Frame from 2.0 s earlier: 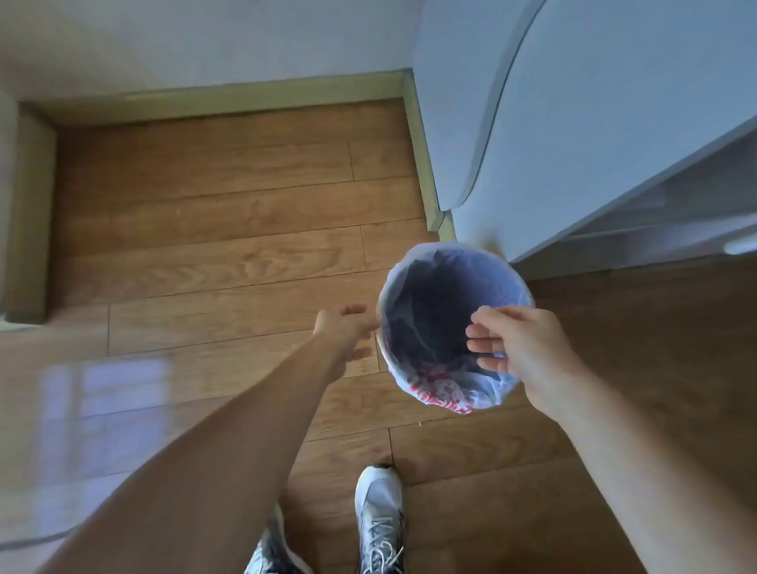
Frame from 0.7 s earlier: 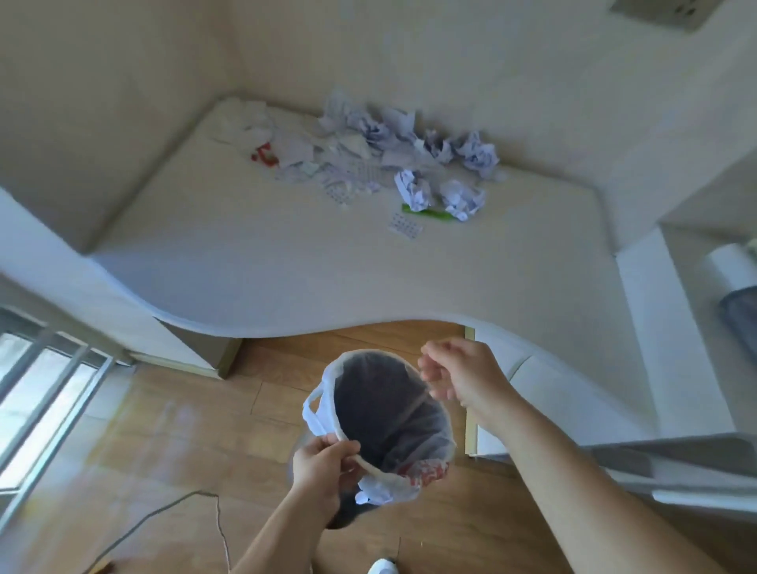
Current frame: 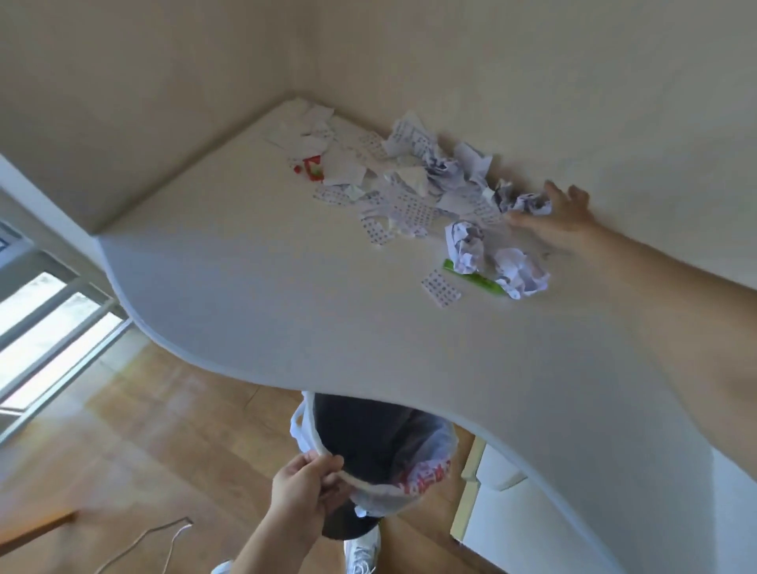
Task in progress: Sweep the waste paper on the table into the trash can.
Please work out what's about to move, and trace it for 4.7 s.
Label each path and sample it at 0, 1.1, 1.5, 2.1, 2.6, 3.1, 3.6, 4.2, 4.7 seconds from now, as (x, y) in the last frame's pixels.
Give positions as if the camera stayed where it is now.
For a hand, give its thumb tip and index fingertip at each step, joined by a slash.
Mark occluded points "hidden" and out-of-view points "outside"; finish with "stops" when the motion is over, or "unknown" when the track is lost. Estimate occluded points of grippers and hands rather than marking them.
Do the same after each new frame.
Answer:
trash can with plastic liner: (373, 456) (373, 441) (366, 438) (367, 452) (362, 473) (342, 480) (324, 460) (323, 473) (321, 469)
crumpled white paper wad: (518, 272) (518, 272) (525, 298) (505, 295) (423, 378) (332, 489) (332, 489) hidden hidden
crumpled paper ball: (465, 246) (465, 246) (465, 246) (465, 246) (465, 246) (465, 246) (426, 257) (335, 430) (310, 448)
crumpled printed paper ball: (532, 205) (533, 218) (522, 218) stops
left hand: (343, 471)/(326, 468) (348, 437)/(339, 433) (339, 433)/(328, 431) (338, 439)/(325, 434) (331, 462)/(319, 455) (297, 483)/(280, 483) (282, 473)/(264, 471) (289, 473)/(274, 470) (285, 468)/(270, 465)
right hand: (504, 214)/(546, 187) (504, 243)/(529, 221) (501, 264)/(523, 233) (492, 305)/(507, 288) (407, 384)/(416, 351) (378, 370)/(394, 331) (416, 283)/(427, 247) (331, 462)/(323, 413) (384, 409)/(401, 363)

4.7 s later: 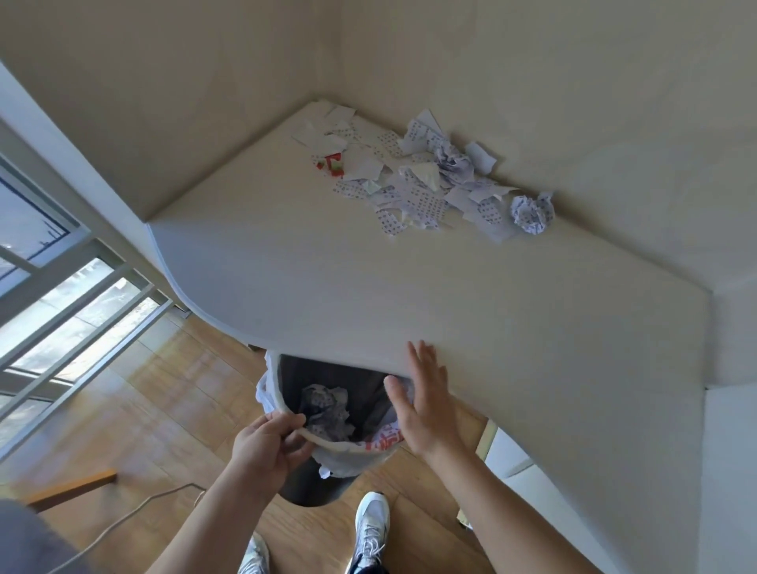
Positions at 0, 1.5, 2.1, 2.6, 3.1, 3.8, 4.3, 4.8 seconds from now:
trash can with plastic liner: (334, 423) (261, 403) (239, 408) (241, 400) (239, 386) (202, 374) (182, 370) (142, 393)
pile of torn paper scraps: (412, 195) (335, 277) (265, 338) (231, 369) (188, 356) (188, 356) (188, 356) hidden
paper scraps with red wrapper: (331, 163) (331, 163) (331, 163) (331, 163) (331, 163) (327, 185) (268, 236) (161, 369)
left hand: (303, 425)/(290, 421) (237, 427)/(225, 424) (225, 419)/(213, 418) (224, 412)/(215, 408) (214, 405)/(204, 401) (181, 409)/(167, 410) (155, 401)/(151, 402) (112, 421)/(108, 419)
right hand: (390, 376)/(408, 339) (302, 330)/(302, 285) (261, 398)/(244, 351) (264, 396)/(244, 363) (265, 334)/(253, 310) (296, 184)/(297, 157) (249, 254)/(239, 227) (165, 394)/(143, 373)

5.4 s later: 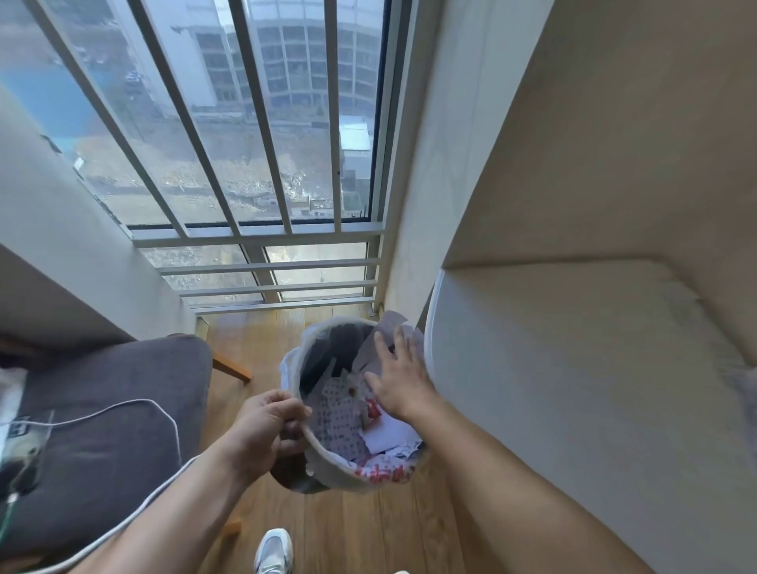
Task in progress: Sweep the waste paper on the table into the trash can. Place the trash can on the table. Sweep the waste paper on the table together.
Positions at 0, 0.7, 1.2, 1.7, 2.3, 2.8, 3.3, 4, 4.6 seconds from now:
trash can with plastic liner: (351, 405) (338, 392) (338, 304) (426, 262) (578, 270) (577, 257) stops
paper scraps with red wrapper: (369, 409) (661, 255) stops
bunch of crumpled printed paper: (746, 405) (746, 405) (746, 405) (746, 405) (746, 405) (746, 405) (746, 405) (746, 405) outside
left hand: (312, 414)/(304, 409) (278, 406)/(266, 398) (258, 308)/(249, 308) (406, 214)/(392, 207) (595, 227)/(585, 212) (603, 202)/(585, 237) outside (729, 376)/(725, 360) outside
right hand: (366, 369)/(380, 329) (315, 382)/(316, 381) (391, 344)/(386, 341) outside/(678, 265) outside outside outside outside outside

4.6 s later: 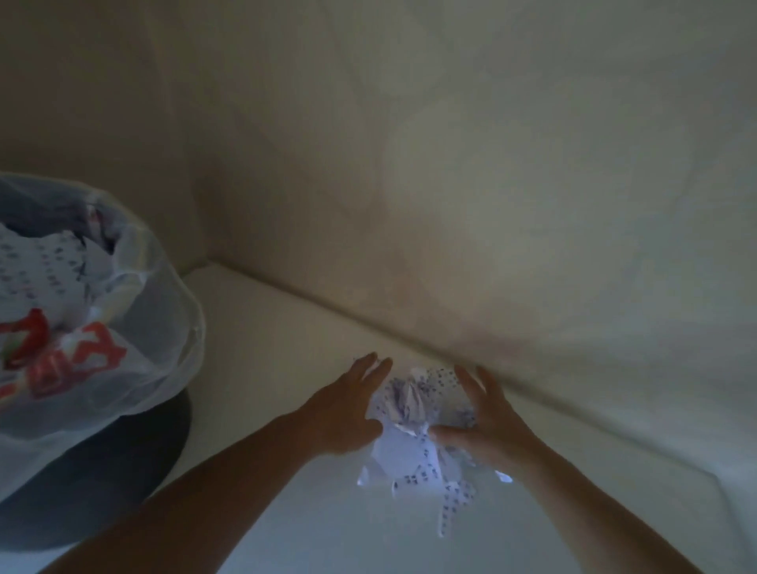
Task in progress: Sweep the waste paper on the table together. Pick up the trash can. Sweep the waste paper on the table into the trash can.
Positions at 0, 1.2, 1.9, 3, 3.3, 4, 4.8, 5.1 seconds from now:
trash can with plastic liner: (85, 349) (85, 349) (87, 354) (128, 433) outside outside outside outside
crumpled printed paper ball: (485, 450) outside hidden hidden hidden hidden hidden hidden
bunch of crumpled printed paper: (420, 432) outside outside outside outside outside outside (406, 562)
left hand: (377, 421)/(389, 354) outside/(352, 456) unknown
right hand: (429, 433)/(456, 362) (448, 568)/(492, 476) outside/(167, 242) outside/(315, 472) outside outside (391, 561)/(429, 456) (359, 558)/(388, 513)

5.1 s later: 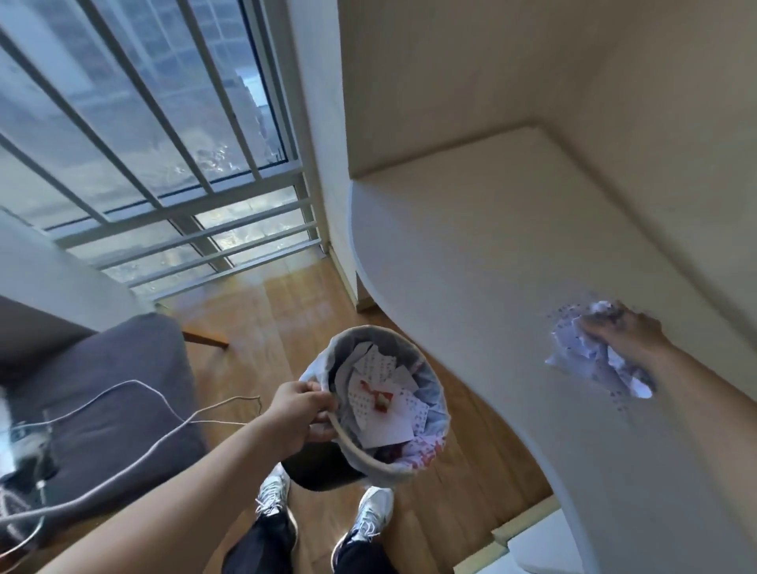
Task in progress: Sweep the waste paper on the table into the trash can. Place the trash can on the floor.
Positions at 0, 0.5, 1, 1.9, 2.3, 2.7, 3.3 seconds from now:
trash can with plastic liner: (373, 408) (363, 393) (365, 390) (351, 358) (367, 363) (357, 369) (373, 420)
bunch of crumpled printed paper: (595, 347) (533, 335) (469, 323) (358, 356) (452, 372) stops
left hand: (333, 405)/(332, 399) (333, 394)/(328, 386) (332, 393)/(324, 383) (324, 363)/(317, 356) (327, 367)/(318, 359) (323, 375)/(314, 367) (334, 417)/(327, 404)
right hand: (574, 321)/(592, 325) (524, 314)/(553, 300) (457, 304)/(489, 283) (365, 313)/(380, 288) (429, 311)/(436, 286) (384, 356)/(384, 332) (406, 470)/(413, 470)

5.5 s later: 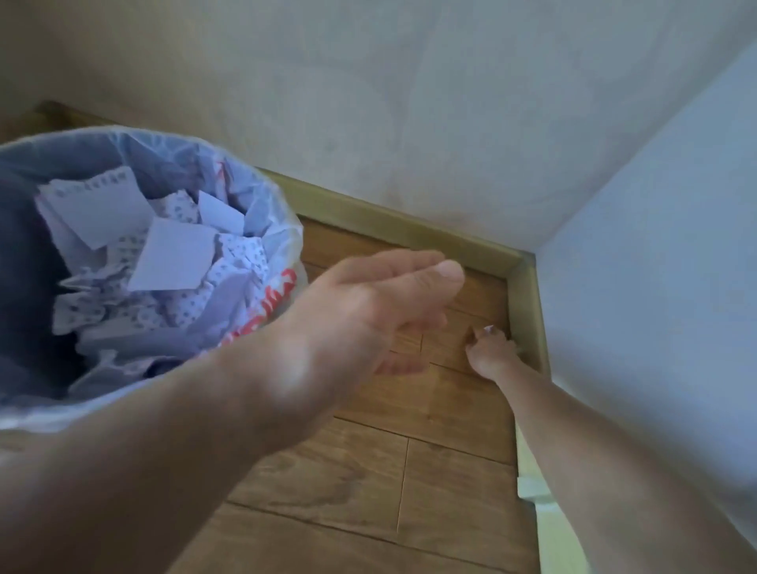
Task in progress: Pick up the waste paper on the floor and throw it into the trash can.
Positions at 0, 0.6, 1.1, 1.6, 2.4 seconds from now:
trash can with plastic liner: (130, 278) (130, 278) (130, 278) (130, 278) (133, 369)
small printed paper scrap: (487, 331) (463, 357) (367, 190) hidden hidden
left hand: (533, 273)/(523, 268) (407, 294)/(412, 303) (48, 103)/(166, 162) outside outside
right hand: (473, 341)/(476, 328) (489, 366)/(473, 354) (349, 179)/(338, 134) (199, 212)/(207, 179) (325, 406)/(315, 380)

